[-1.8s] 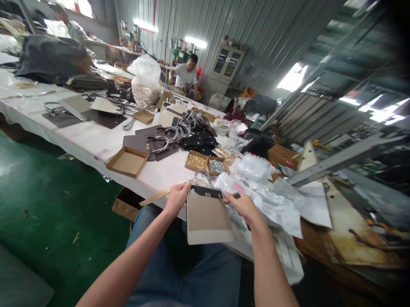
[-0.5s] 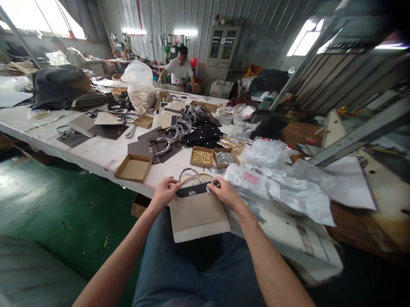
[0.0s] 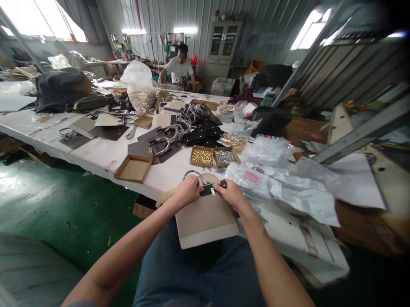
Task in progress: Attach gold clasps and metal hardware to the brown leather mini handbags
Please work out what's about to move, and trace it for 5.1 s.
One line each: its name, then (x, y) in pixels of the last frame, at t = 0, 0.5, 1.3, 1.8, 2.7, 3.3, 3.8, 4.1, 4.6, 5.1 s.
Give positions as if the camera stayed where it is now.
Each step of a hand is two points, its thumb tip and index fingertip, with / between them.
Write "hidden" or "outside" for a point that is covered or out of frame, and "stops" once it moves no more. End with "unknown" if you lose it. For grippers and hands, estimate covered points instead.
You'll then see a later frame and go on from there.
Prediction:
beige mini handbag with black trim and metal handle: (205, 217) (205, 205) (204, 207) (202, 209) (203, 211) (200, 211) stops
black-handled hand tool: (222, 183) (227, 179) (221, 184) (220, 184) (226, 180) (212, 178) (214, 181) (215, 180) (226, 185) (219, 189)
left hand: (202, 188)/(200, 188) (209, 179)/(205, 180) (209, 180)/(203, 180) (212, 185)/(204, 185) (210, 184)/(203, 183) (207, 184)/(202, 183) (206, 185)/(203, 183) stops
right hand: (215, 184)/(219, 187) (220, 180)/(224, 184) (217, 181)/(219, 185) (217, 181)/(219, 184) (231, 161)/(228, 177) (211, 161)/(212, 177) (214, 164)/(217, 180) (211, 165)/(215, 181) (234, 166)/(232, 184) (227, 173)/(224, 191)

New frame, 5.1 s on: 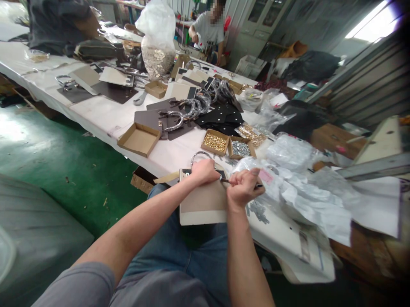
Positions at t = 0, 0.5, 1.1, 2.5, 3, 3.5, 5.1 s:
black-handled hand tool: (241, 183) (250, 182) (242, 185) hidden (226, 167) hidden (243, 179)
right hand: (258, 168)/(244, 186) (282, 171)/(261, 187) (273, 180)/(252, 191) unknown

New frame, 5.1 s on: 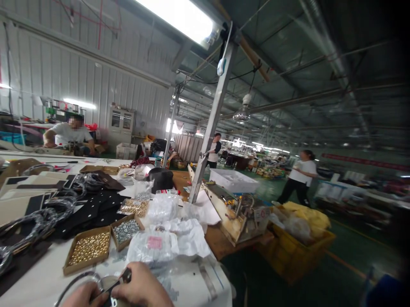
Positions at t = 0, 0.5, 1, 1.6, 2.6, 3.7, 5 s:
beige mini handbag with black trim and metal handle: hidden hidden (110, 306) outside outside outside outside
black-handled hand tool: (122, 279) (128, 278) (120, 283) (123, 266) (102, 286) (103, 284) (160, 275)
right hand: (114, 299)/(121, 284) outside/(126, 291) (115, 306)/(121, 288) (108, 271)/(121, 268) (98, 255)/(103, 280) (101, 252)/(109, 275) (145, 275)/(160, 286)

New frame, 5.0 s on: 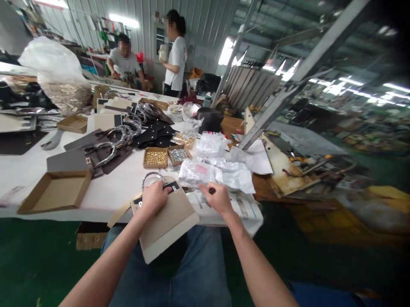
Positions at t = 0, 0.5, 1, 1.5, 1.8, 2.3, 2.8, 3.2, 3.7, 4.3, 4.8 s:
beige mini handbag with black trim and metal handle: (165, 221) (166, 219) (168, 218) (166, 218) (162, 203) (157, 196) (164, 198) (168, 211) (166, 207) (155, 211) (158, 209)
black-handled hand tool: (209, 190) (224, 193) (228, 195) stops
left hand: (168, 188)/(164, 190) (169, 187)/(165, 190) (169, 188)/(168, 190) (139, 189)/(138, 183) (138, 193)/(143, 185) (141, 205)/(145, 201) (140, 188)/(151, 194) (139, 184)/(134, 200) (135, 198)/(135, 200) (100, 229)/(95, 220) (106, 234)/(105, 237)
right hand: (200, 186)/(210, 196) (218, 193)/(221, 189) (179, 190)/(175, 175) (177, 191)/(174, 184) (178, 192)/(176, 186) unknown

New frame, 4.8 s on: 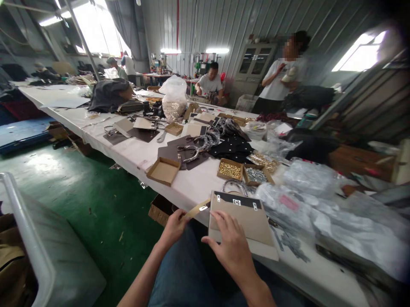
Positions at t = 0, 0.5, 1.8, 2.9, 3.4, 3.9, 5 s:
long tan leather strap: (191, 213) (184, 211) (184, 220) (224, 281) (234, 278) outside (236, 286)
left hand: (190, 217)/(187, 219) (187, 192)/(181, 201) (201, 209)/(196, 218) (198, 216)/(195, 224) outside/(251, 267) (218, 288)/(211, 303) (225, 235)/(240, 265)
right hand: (209, 235)/(210, 216) (223, 237)/(217, 213) (206, 241)/(210, 216) unknown

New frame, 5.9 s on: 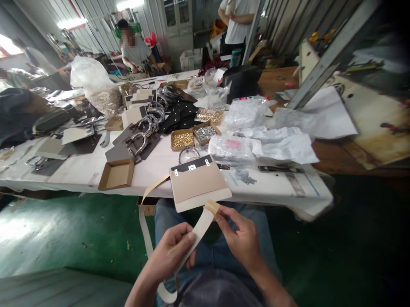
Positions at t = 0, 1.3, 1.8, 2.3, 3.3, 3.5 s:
long tan leather strap: (199, 232) (207, 225) (192, 223) (183, 209) (157, 221) (158, 221)
left hand: (195, 233)/(194, 246) (205, 230)/(207, 237) (191, 220)/(193, 237) (181, 208)/(177, 220) (180, 170)/(173, 177) (179, 170)/(174, 177)
right hand: (217, 215)/(215, 209) (215, 221)/(210, 214) (204, 218)/(207, 202) (197, 197)/(197, 195) (191, 165)/(189, 158) (192, 165)/(192, 159)

